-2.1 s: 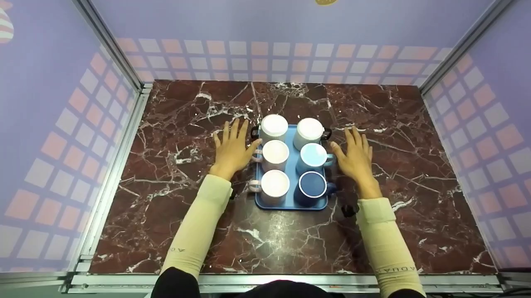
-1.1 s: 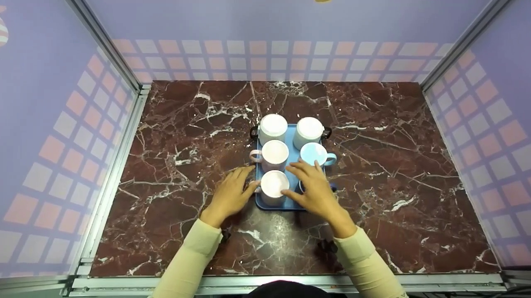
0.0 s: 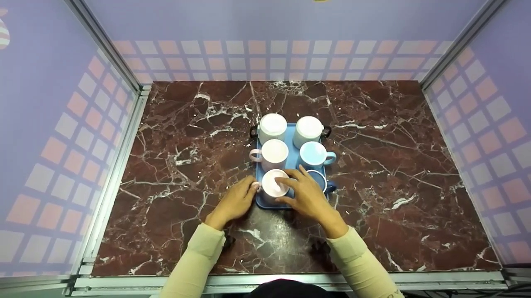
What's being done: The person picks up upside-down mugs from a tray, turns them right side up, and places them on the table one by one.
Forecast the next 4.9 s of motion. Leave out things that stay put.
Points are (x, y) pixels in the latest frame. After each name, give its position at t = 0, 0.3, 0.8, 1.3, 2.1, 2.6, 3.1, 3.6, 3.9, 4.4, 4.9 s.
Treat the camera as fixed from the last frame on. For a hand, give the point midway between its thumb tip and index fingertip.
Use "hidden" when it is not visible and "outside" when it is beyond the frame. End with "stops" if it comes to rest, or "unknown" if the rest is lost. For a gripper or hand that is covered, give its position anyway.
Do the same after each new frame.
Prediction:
pale pink mug: (275, 186) (274, 184) (277, 175) (288, 165) (301, 158) stops
left hand: (255, 183) (254, 180) (254, 170) (263, 162) (275, 153) (275, 153) (275, 151) (270, 163) (276, 163) (281, 163) (277, 166)
right hand: (273, 186) (272, 183) (278, 168) (287, 162) (297, 155) (298, 155) (299, 154) (303, 151) (302, 151) (304, 151) (307, 149)

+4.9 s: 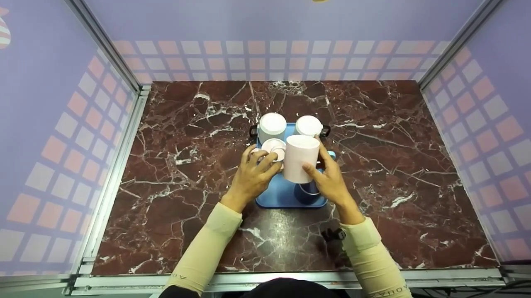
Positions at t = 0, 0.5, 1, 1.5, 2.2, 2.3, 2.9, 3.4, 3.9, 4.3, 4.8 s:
pale pink mug: (301, 159) (300, 158) (300, 156) (300, 158) (300, 162) (301, 163) (299, 161) (299, 161) (297, 161) (291, 160) (286, 159)
left hand: (277, 164) (276, 164) (276, 163) (278, 165) (278, 159) (279, 159) (278, 157) (279, 155) (275, 157) (270, 156) (266, 156)
right hand: (307, 147) (315, 145) (311, 153) (307, 157) (300, 158) (300, 159) (298, 166) (298, 166) (301, 165) (325, 165) (329, 179)

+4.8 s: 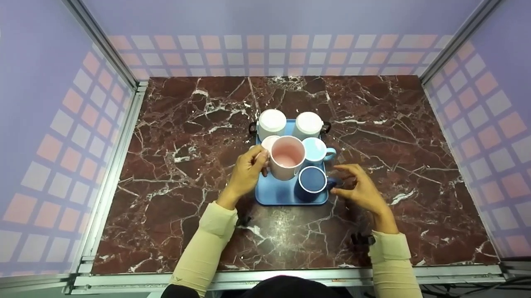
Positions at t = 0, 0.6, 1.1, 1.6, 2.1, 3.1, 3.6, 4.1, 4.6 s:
pale pink mug: (286, 157) (281, 155) (273, 149) (243, 128) (222, 119) (205, 120) stops
left hand: (265, 154) (261, 152) (252, 147) (221, 131) (207, 126) (198, 126) (196, 129) (195, 129) (193, 137)
right hand: (329, 176) (321, 182) stops

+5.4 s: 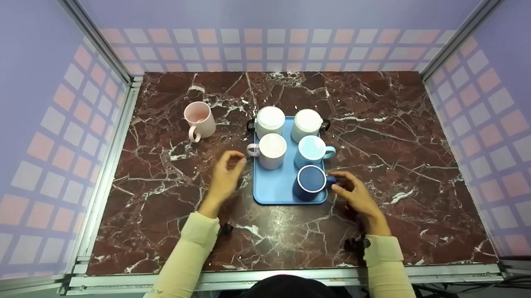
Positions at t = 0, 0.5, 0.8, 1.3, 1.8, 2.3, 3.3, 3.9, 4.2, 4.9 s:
dark blue mug: (309, 183) (309, 183) (309, 183) (309, 183) (309, 182) (309, 183) (309, 179) (298, 166) (293, 162) (289, 162)
left hand: (242, 154) (276, 168) (291, 178) (301, 179) (304, 180) (305, 180) (304, 176) (296, 165) (291, 162) (286, 161)
right hand: (328, 177) (329, 176) (328, 176) (323, 178) (321, 179) (321, 179) (320, 175) (312, 163) (306, 159) (305, 157)

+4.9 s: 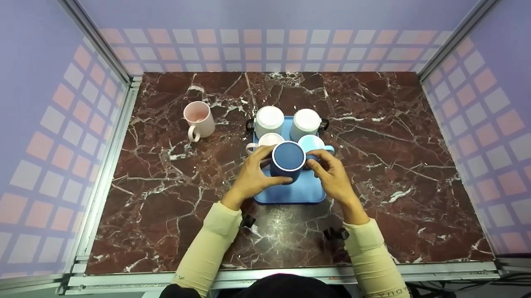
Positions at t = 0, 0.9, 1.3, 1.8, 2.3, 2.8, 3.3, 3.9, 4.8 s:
right hand: (304, 156) (312, 151) (310, 153) (311, 154) (317, 166) (309, 166) (311, 162) stops

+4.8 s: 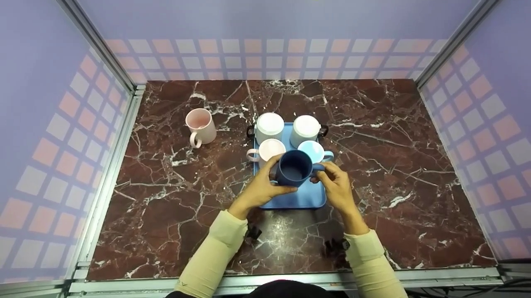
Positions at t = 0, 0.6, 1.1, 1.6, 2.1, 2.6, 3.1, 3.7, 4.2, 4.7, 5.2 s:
dark blue mug: (294, 169) (295, 169) (296, 171) (296, 171) (297, 171) (300, 171) (301, 170) (301, 170) (315, 161) (335, 141) (352, 123)
left hand: (290, 169) (291, 169) (293, 170) (293, 171) (284, 174) (265, 179) (255, 185) stops
right hand: (311, 165) (314, 163) (313, 165) (314, 168) (315, 170) (318, 171) (319, 170) (321, 171) (336, 164) (357, 146) (371, 130)

